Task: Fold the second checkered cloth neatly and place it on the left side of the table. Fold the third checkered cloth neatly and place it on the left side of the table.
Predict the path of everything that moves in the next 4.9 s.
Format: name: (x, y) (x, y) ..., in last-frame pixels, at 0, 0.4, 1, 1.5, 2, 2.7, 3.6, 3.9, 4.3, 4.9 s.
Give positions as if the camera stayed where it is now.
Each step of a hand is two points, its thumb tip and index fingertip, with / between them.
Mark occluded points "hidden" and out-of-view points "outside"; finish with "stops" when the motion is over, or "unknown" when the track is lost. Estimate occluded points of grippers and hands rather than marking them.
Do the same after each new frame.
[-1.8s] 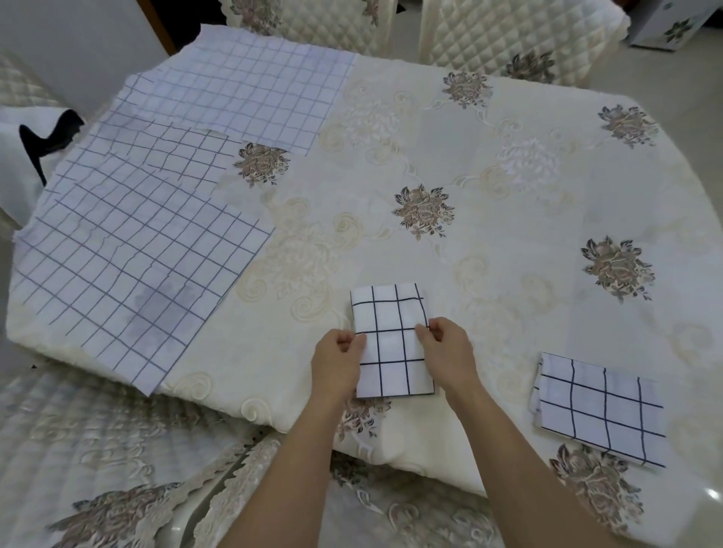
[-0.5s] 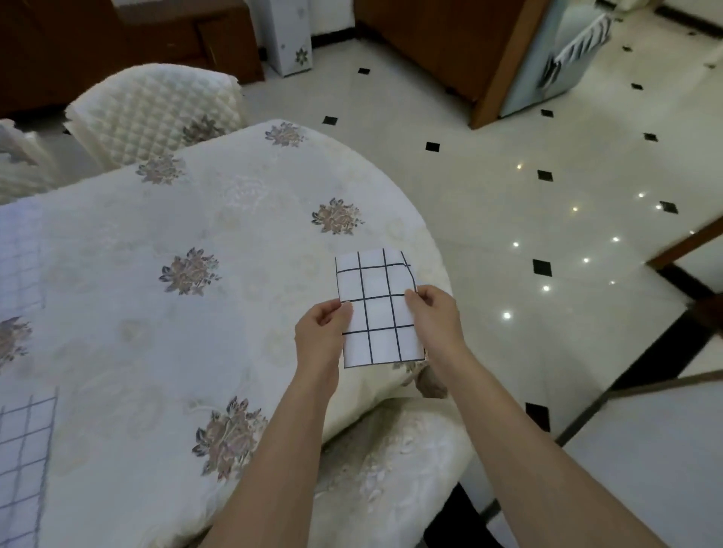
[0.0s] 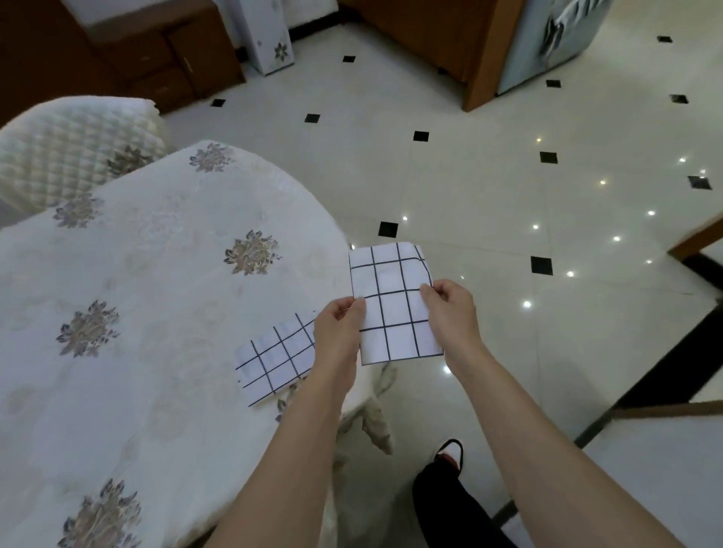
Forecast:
white checkered cloth: (393, 303) (479, 231) (366, 134) (237, 135) (183, 165) (203, 240) (164, 58) (164, 58) (164, 58) hidden
left hand: (360, 302)/(362, 303) (440, 237)/(440, 243) (344, 164)/(348, 166) (235, 198)/(238, 197) (219, 272)/(220, 269) (239, 312)/(238, 318) (130, 235)/(95, 256) (95, 182)/(51, 206) (124, 105)/(91, 119) (178, 12)/(155, 14)
right hand: (424, 288)/(421, 302) (494, 230)/(493, 240) (383, 142)/(383, 151) (257, 162)/(267, 171) (200, 241)/(215, 244) (213, 279)/(215, 278) (126, 216)/(104, 225) (110, 183)/(70, 190) (131, 95)/(108, 88) (192, 10)/(183, 6)

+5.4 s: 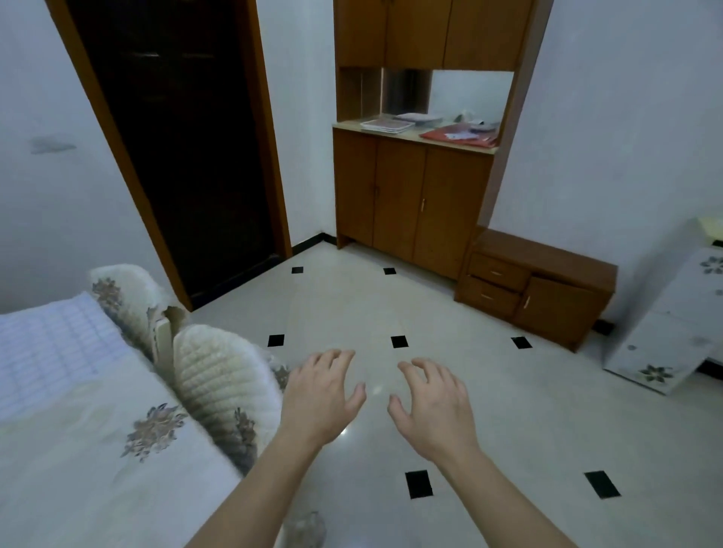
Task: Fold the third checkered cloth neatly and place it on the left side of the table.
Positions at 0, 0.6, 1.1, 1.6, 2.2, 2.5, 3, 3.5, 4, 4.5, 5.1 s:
white checkered cloth: (54, 350) (54, 350) (54, 350) (54, 350) (54, 350) (54, 350) (54, 350) (54, 350) (41, 355) (43, 354) (34, 357)
left hand: (363, 387)/(349, 361) (372, 303)/(360, 291) (330, 251)/(320, 246) (297, 221)/(286, 217) (215, 219)/(200, 220) (142, 224)/(124, 229) (53, 270)/(28, 278) (62, 313)/(48, 332) (110, 318)/(75, 341) (101, 322)/(83, 340) (103, 334)/(97, 339)
right hand: (396, 402)/(404, 378) (397, 304)/(400, 294) (345, 250)/(347, 243) (308, 222)/(308, 217) (222, 218)/(215, 216) (151, 221)/(140, 218) (57, 250)/(43, 253) (59, 297)/(35, 301) (108, 310)/(68, 326) (94, 310)/(70, 327) (82, 303)/(70, 319)

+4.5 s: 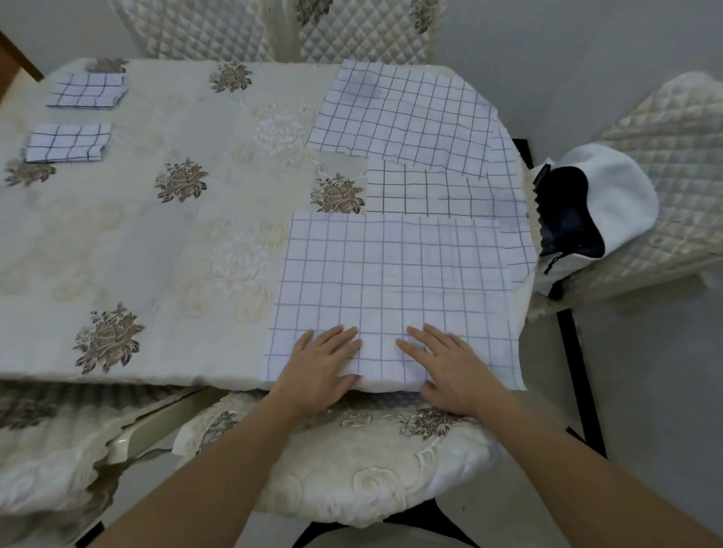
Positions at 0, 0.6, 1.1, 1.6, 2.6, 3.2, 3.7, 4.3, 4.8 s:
white checkered cloth: (395, 299) (392, 290) (383, 293) (368, 313) (376, 297) (372, 301) (366, 295) (371, 294) (362, 292)
left hand: (357, 375)/(359, 342) (325, 365)/(336, 357) (306, 360)/(315, 353) (277, 355)/(290, 357) (315, 264)/(315, 244) (341, 304)/(335, 273) (303, 298)/(296, 271) (368, 301)/(361, 269) (311, 293)/(299, 262)
right hand: (425, 382)/(400, 338) (453, 373)/(431, 345) (467, 370)/(449, 351) (474, 357)/(462, 350) (450, 273)/(453, 253) (410, 296)/(423, 265) (404, 288)/(415, 257) (395, 281)/(407, 250) (417, 288)/(433, 256)

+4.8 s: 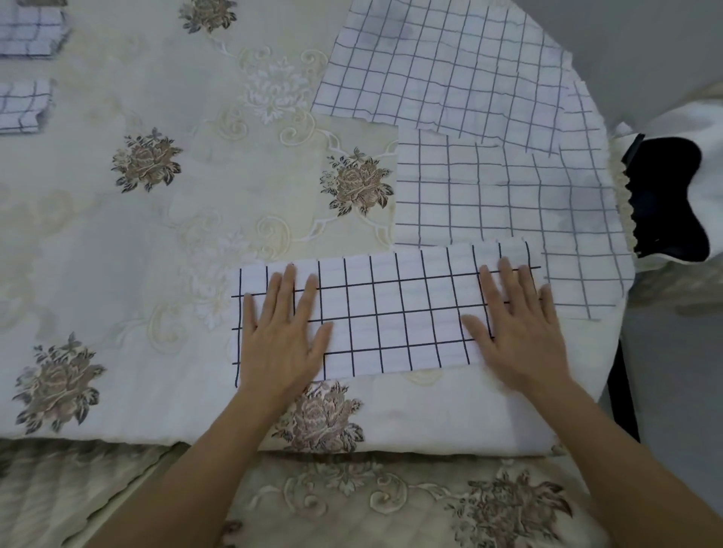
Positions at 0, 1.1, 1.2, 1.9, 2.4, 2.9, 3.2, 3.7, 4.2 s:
white checkered cloth: (391, 313) (383, 309) (386, 307) (379, 309) (386, 309) (416, 327) (421, 317) (422, 317) (458, 309)
left hand: (325, 323)/(308, 278) (360, 294)/(357, 253) (373, 316)/(366, 271) (358, 322)/(338, 274) (304, 297)/(272, 255) (507, 278)/(542, 259) (506, 282)/(545, 271) (516, 285)/(537, 273) (595, 250)/(593, 241)
right hand: (470, 315)/(491, 270) (411, 303)/(425, 260) (405, 305)/(417, 261) (408, 300)/(425, 253) (479, 279)/(496, 237) (562, 309)/(569, 302) (533, 298)/(547, 294) (520, 293)/(538, 301) (588, 274)/(589, 276)

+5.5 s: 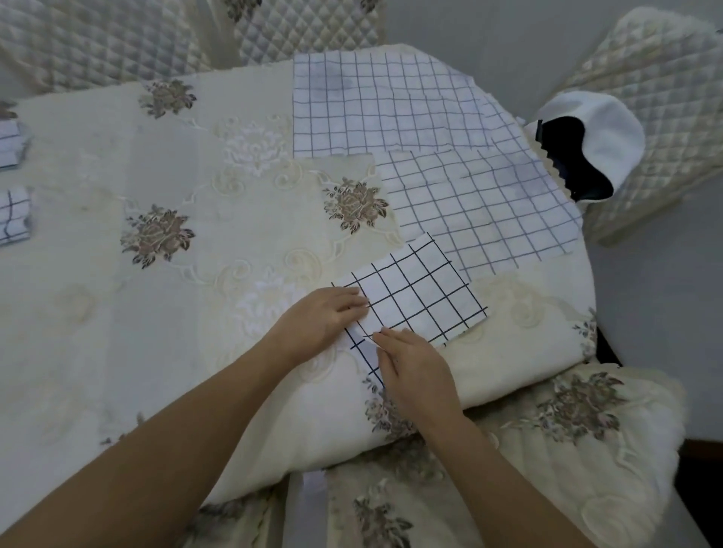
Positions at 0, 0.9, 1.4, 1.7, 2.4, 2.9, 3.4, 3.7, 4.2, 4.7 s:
white checkered cloth: (409, 303) (405, 305) (408, 306) (407, 307) (406, 309) (420, 303) (415, 329) (407, 323) (458, 296) (456, 298)
left hand: (346, 329)/(361, 310) (403, 296)/(373, 268) (396, 303)/(362, 275) (416, 322)/(381, 294) (384, 313)/(346, 287) (405, 295)/(382, 255) (439, 297)/(458, 274) (444, 290)/(463, 271) (483, 239)/(482, 241) (482, 243)/(479, 246)
right hand: (382, 350)/(375, 337) (404, 275)/(403, 250) (407, 283)/(414, 238) (420, 306)/(419, 262) (414, 285)/(417, 238) (452, 271)/(456, 229) (479, 299)/(481, 290) (461, 295)/(474, 293) (506, 261)/(515, 256) (502, 298)/(504, 260)

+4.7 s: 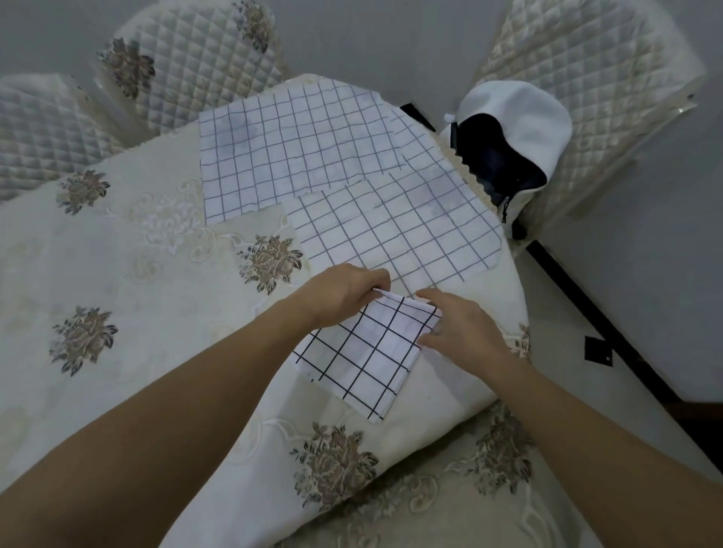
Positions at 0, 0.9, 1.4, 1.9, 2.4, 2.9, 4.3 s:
white checkered cloth: (367, 350) (342, 363) (361, 365) (371, 362) (372, 360) (371, 361) (363, 359)
left hand: (379, 290)/(379, 292) (315, 383)/(330, 363) (344, 397)/(355, 345) (378, 409)/(389, 354) (398, 401)/(394, 350) (398, 407)/(389, 345) (343, 349)/(306, 320)
right hand: (418, 337)/(416, 296) (368, 411)/(346, 387) (403, 365)/(390, 342) (408, 379)/(392, 356) (415, 384)/(406, 360) (395, 403)/(400, 356) (377, 361)/(397, 318)

